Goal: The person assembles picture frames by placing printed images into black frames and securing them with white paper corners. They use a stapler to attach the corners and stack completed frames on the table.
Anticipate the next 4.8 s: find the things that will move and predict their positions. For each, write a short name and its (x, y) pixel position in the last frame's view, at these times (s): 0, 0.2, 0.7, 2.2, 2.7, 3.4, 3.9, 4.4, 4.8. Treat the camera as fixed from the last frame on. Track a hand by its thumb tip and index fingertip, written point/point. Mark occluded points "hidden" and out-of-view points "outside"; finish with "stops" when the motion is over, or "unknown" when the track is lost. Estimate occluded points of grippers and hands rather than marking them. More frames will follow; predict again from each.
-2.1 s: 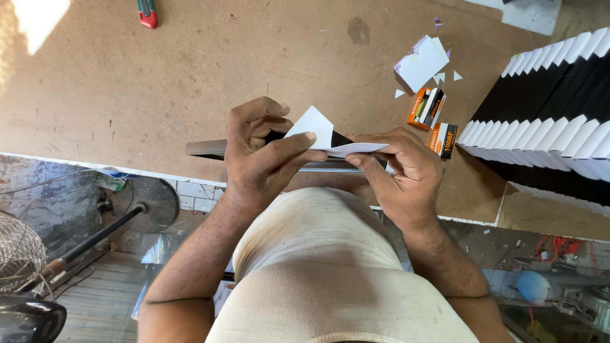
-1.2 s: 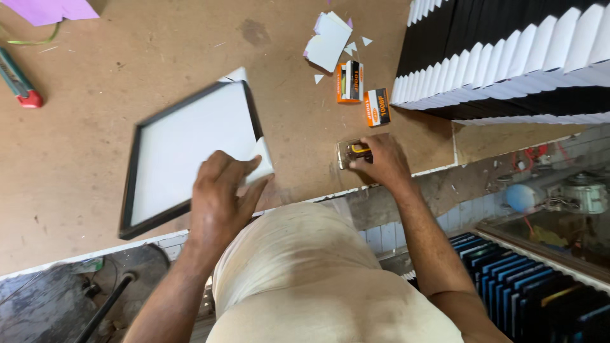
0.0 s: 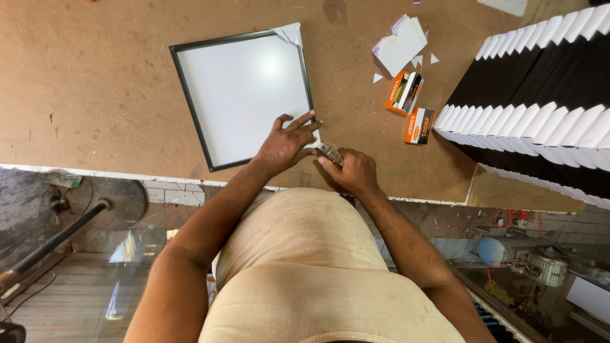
black picture frame with waterfall print: (244, 98) (247, 98) (229, 123) (262, 150) (268, 151) (225, 126) (242, 99) (238, 96) (238, 94)
metal staple gun with yellow grip: (333, 155) (347, 157) (363, 161) (363, 161) (363, 161) (363, 161) (351, 162) (326, 151) (351, 152)
white paper corner: (314, 139) (314, 139) (299, 161) hidden hidden (338, 95) (283, 34) stops
white paper corner: hidden hidden (399, 50) (320, 130) (316, 141) (302, 123) (311, 138) stops
left hand: (313, 157)/(310, 142) (290, 162)/(289, 136) (193, 191)/(203, 182) (308, 143)/(290, 96) (302, 154)/(299, 141) (291, 149)/(289, 115) (309, 151)/(306, 140) (311, 152)/(304, 143) (250, 168)/(238, 153)
right hand: (320, 163)/(339, 165) (334, 167)/(355, 162) (393, 60)/(415, 44) (341, 139)/(360, 120) (340, 162)/(353, 141) (364, 131)/(369, 130) (346, 168)/(358, 167) (315, 156)/(330, 157) (352, 138)/(366, 137)

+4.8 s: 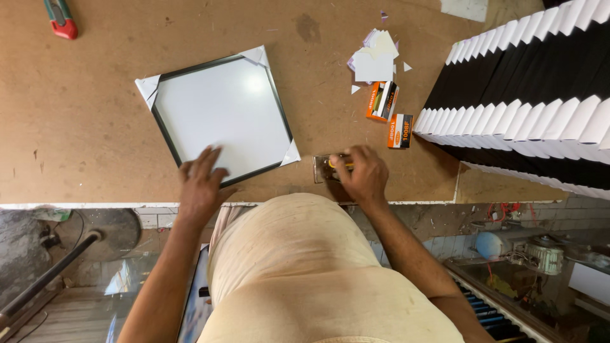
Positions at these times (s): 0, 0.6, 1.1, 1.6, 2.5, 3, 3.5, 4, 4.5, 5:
black picture frame with waterfall print: (219, 119) (220, 134) (251, 170) (247, 179) (243, 176) (208, 119) (215, 114) (217, 114) (281, 117) outside
metal staple gun with yellow grip: (334, 168) (340, 177) (340, 177) (340, 177) (340, 177) (330, 174) (307, 166) (309, 164) (353, 176) (371, 164)
white paper corner: (257, 55) (257, 58) (121, 182) (119, 199) (133, 180) (134, 79) (141, 77) (142, 79) (267, 88) hidden
white paper corner: (293, 154) (309, 154) (353, 173) hidden hidden (249, 51) (256, 48) (256, 48) (365, 54) hidden
white paper corner: (373, 67) (376, 65) (420, 118) (306, 160) (294, 181) (285, 151) (290, 149) (289, 150) hidden hidden
left hand: (238, 191)/(224, 177) (203, 219)/(194, 204) (302, 173)/(293, 134) (298, 166)/(275, 129) (287, 199)/(286, 157) (289, 163)/(280, 155) (292, 165)/(285, 154) (288, 166)/(286, 151) (226, 169)/(218, 146) outside
right hand: (335, 153)/(349, 150) (391, 70)/(400, 72) (425, 145)/(441, 125) (336, 155)/(355, 144) (295, 138)/(301, 155) (328, 190)/(335, 171) (303, 175)/(318, 174) (301, 170)/(316, 168) (360, 184)/(395, 150) outside

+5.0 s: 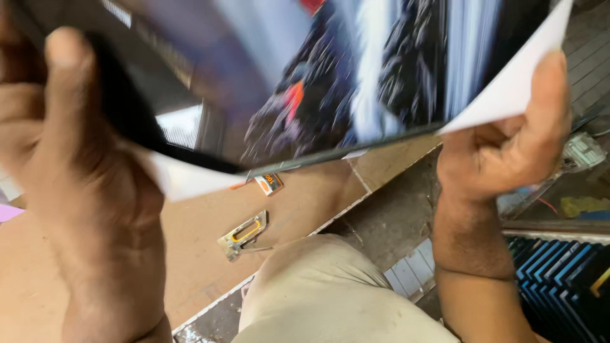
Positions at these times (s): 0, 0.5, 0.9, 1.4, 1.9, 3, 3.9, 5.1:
black picture frame with waterfall print: (315, 67) outside outside hidden hidden hidden hidden hidden
black picture frame with peacock print: hidden (80, 53) (80, 53) (80, 53) hidden (27, 235) (106, 284) (107, 292)
paper corner with maroon print: hidden hidden hidden (264, 143) (264, 143) (284, 141) hidden hidden
white paper corner: hidden hidden hidden hidden hidden hidden (118, 180) (187, 156)
left hand: (75, 76)/(79, 39) (273, 51)/outside (341, 96)/(295, 34) (180, 108)/(179, 116) (123, 113)/(129, 118) (49, 241)/(27, 243) (113, 269)/(85, 254) (117, 276)/(91, 263)
right hand: (441, 109)/(541, 62) (521, 39)/outside (536, 87)/(518, 71) (388, 175)/(389, 174) (225, 142)/(225, 127) (226, 133)/(227, 134) (357, 193)/(317, 156) (212, 130)/(215, 127)

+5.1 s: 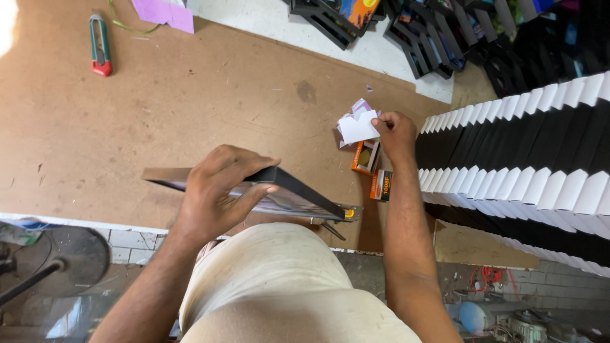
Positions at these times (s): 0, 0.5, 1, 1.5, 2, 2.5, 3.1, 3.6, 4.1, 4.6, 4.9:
black picture frame with peacock print: (250, 192) (257, 192) (263, 191) (273, 195) (245, 147) (237, 152) (235, 153) (235, 151) (241, 148) stops
metal staple gun with yellow grip: (338, 217) (338, 217) (338, 217) (338, 213) (338, 210) (322, 210) (313, 207) (328, 214) (301, 162) (288, 149) (238, 116)
white paper corner: (358, 128) (332, 181) (323, 187) (327, 199) (307, 178) (299, 185) (295, 187) (302, 187) stops
left hand: (275, 191)/(273, 162) (314, 210)/(308, 154) (305, 197)/(301, 178) (309, 214)/(310, 173) (291, 200)/(293, 185) (297, 201)/(293, 190) (289, 205)/(290, 188) (238, 211)/(227, 198) (312, 159)/(308, 157) (307, 158)/(296, 144) (245, 110)/(235, 103)
right hand: (376, 121)/(380, 120) (351, 193)/(377, 181) (335, 200)/(355, 192) (313, 184)/(306, 197) (326, 219)/(342, 200) (315, 212)/(328, 212) (303, 208)/(319, 209) (322, 225)/(332, 209) (350, 168)/(355, 159) (324, 184)/(332, 181) (350, 162)/(343, 170)

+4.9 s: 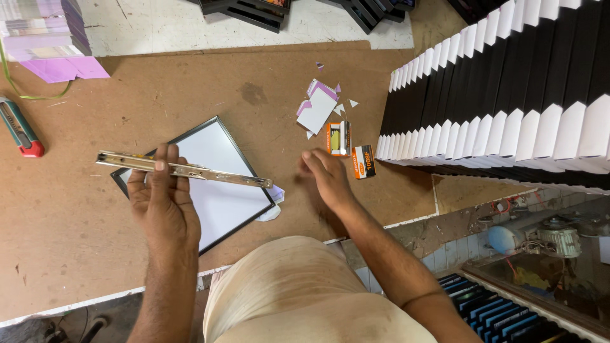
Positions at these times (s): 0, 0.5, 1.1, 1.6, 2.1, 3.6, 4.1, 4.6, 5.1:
metal staple gun with yellow grip: (162, 166) (160, 191) (146, 194) (155, 200) (227, 170) (324, 184) (324, 193) (322, 191) (284, 200)
white paper corner: (274, 202) (274, 202) (274, 202) (274, 202) (274, 202) hidden (268, 191) (265, 195) (262, 195)
small yellow paper slip: (335, 139) (328, 135) (273, 215) stops
left hand: (159, 165)/(147, 158) (149, 189)/(145, 185) (126, 199)/(128, 191) (139, 200)/(136, 194) (225, 188)/(216, 158) (302, 203)/(300, 191) (265, 208)/(260, 193) (266, 206)/(272, 184) (267, 205)/(264, 193)
right hand: (307, 159)/(303, 169) (325, 143)/(331, 128) (336, 139)/(333, 136) (328, 142)/(335, 121) (344, 127)/(348, 116) (322, 189)/(326, 173) (319, 202)/(332, 193) (313, 200)/(329, 198) (276, 214)/(295, 206)

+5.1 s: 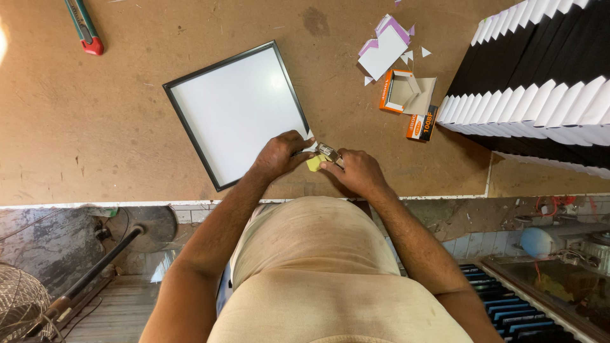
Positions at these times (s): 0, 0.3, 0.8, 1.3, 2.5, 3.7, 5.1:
black picture frame with peacock print: (238, 114) (238, 114) (245, 112) (229, 142) (265, 168) (255, 185) (248, 118)
metal staple gun with yellow grip: (331, 154) (326, 158) (351, 162) (362, 173) (362, 173) (362, 173) (351, 168)
white paper corner: (311, 143) (311, 144) (313, 146) (299, 163) (374, 166) hidden (279, 44)
white paper corner: hidden hidden (386, 54) (382, 50) (389, 53) (327, 160) (319, 144)
left hand: (313, 155)/(312, 142) (312, 156)/(311, 142) (268, 179)/(254, 163) (211, 214)/(207, 205) (292, 161)/(294, 127) (306, 161)/(285, 147) (320, 157)/(316, 148)
right hand: (322, 165)/(341, 162) (316, 169)/(336, 166) (341, 160)/(363, 161) (380, 55)/(401, 38) (406, 41)/(424, 49) (345, 150)/(353, 135) (348, 175)/(361, 173)

